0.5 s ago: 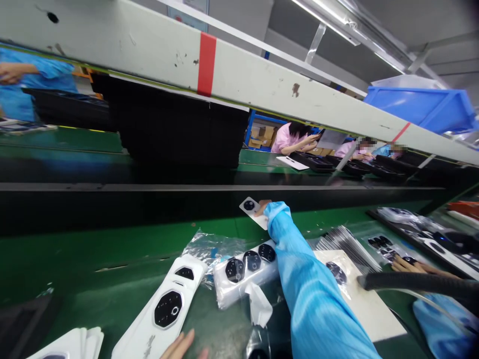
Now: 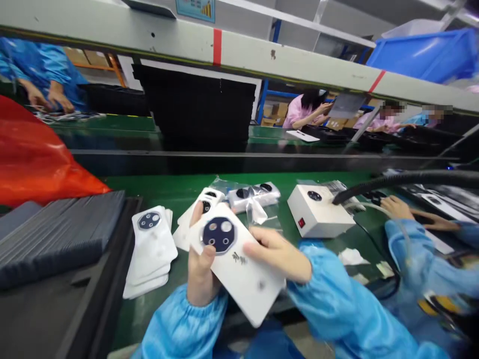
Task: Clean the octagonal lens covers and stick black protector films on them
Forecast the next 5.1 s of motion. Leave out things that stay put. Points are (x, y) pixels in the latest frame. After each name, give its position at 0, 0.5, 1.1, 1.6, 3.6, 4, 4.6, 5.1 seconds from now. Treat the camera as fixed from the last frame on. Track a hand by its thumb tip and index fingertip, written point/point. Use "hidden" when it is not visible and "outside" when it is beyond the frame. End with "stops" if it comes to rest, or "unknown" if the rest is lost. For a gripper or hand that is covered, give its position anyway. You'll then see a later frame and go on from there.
white phone back cover with octagonal lens: (238, 263) outside outside outside outside outside outside outside
left hand: (209, 235)/(203, 206) (255, 325)/(281, 313) (263, 307)/(281, 290) (269, 306)/(288, 293) (378, 286)/(399, 291) (436, 297)/(457, 311) (318, 298)/(346, 310) (213, 301)/(239, 288)
right hand: (238, 240)/(246, 248) (287, 351)/(289, 350) (285, 320)/(283, 327) (289, 316)/(289, 322) (352, 304)/(353, 293) (360, 342)/(362, 329) unknown

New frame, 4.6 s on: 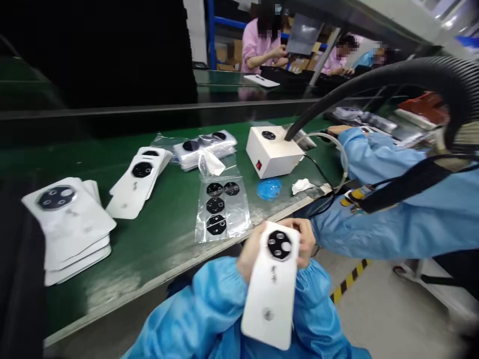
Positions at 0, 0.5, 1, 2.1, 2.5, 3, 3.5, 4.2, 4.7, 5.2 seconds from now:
white phone back cover with octagonal lens: (272, 284) (187, 296) (156, 320) (161, 321) (173, 308) (177, 282) (179, 291) (185, 292) (191, 291) (196, 287)
white cleaning cloth: (213, 164) (213, 164) (213, 164) (213, 164) (213, 164) (213, 164) (214, 164) (240, 242) (243, 253) (243, 270)
left hand: (271, 220)/(293, 220) (159, 251)/(189, 232) (141, 265)/(183, 244) (139, 261)/(184, 238) (151, 250)/(180, 232) (156, 244)/(178, 219) (143, 249)/(169, 227) (155, 243)/(184, 225) (161, 243)/(189, 225) (167, 242)/(198, 223)

